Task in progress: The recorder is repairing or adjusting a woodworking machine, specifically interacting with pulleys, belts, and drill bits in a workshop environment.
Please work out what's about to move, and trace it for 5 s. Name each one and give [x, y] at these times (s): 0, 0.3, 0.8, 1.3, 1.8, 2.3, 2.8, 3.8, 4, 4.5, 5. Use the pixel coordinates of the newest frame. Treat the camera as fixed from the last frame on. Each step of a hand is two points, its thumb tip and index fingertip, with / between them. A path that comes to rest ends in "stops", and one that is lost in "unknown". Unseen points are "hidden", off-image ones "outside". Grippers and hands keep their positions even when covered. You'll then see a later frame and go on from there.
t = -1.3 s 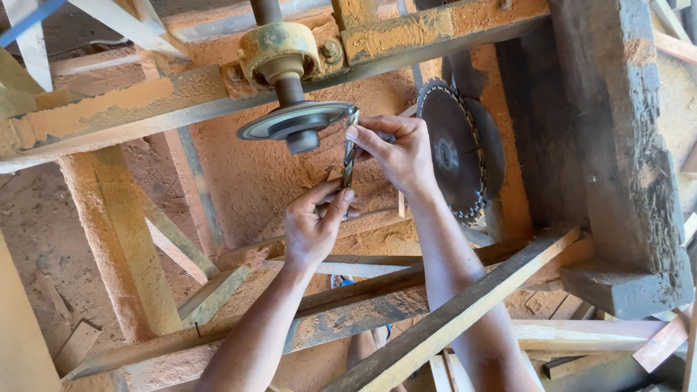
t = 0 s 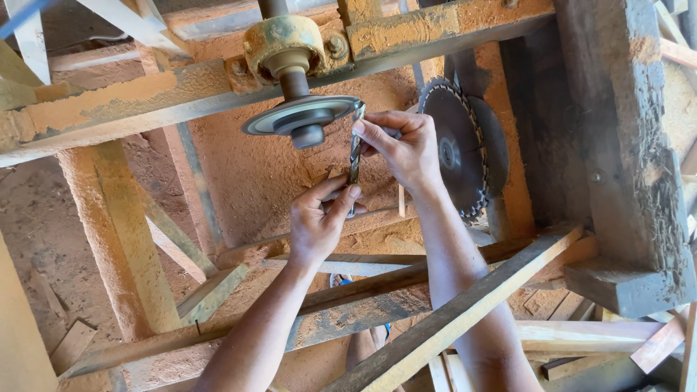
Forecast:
metal twist drill bit: [355, 158] [354, 158] [354, 157] [354, 157] [353, 157] [352, 156] [353, 156] [355, 173] [353, 174] [349, 174] [347, 175]
left hand: [355, 193]/[356, 180] [354, 193]/[356, 181] [352, 191]/[353, 178] [352, 191]/[353, 178] [351, 191]/[353, 179] [350, 191]/[352, 178] [350, 191]/[352, 179] [347, 196]/[340, 181] [341, 193]/[336, 182] [335, 192]/[329, 179] [335, 192]/[330, 179]
right hand: [359, 125]/[358, 122] [360, 125]/[358, 123] [359, 125]/[357, 122] [358, 124]/[357, 122] [357, 125]/[356, 123] [357, 124]/[355, 124] [356, 124]/[355, 123] [381, 165]/[369, 149] [378, 169]/[365, 150] [376, 171]/[363, 152] [372, 172]/[360, 154]

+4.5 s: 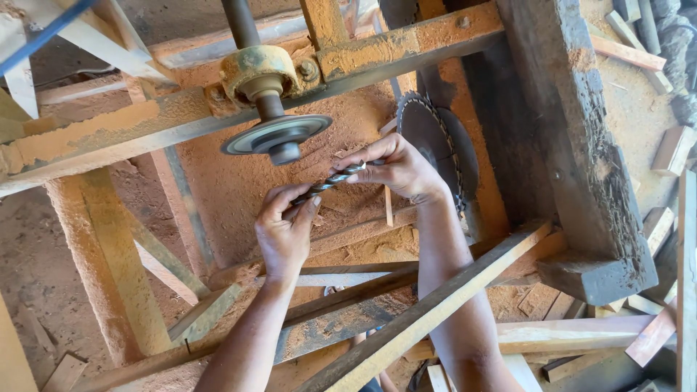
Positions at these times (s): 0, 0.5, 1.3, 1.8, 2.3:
metal twist drill bit: [328, 183] [326, 184] [327, 182] [329, 167] [329, 165]
left hand: [316, 201]/[310, 189] [317, 201]/[310, 189] [320, 203]/[316, 192] [329, 203]/[328, 190] [329, 203]/[330, 190]
right hand: [353, 178]/[339, 162] [349, 180]/[337, 164] [348, 175]/[337, 159] [334, 149]/[331, 139] [334, 145]/[331, 135]

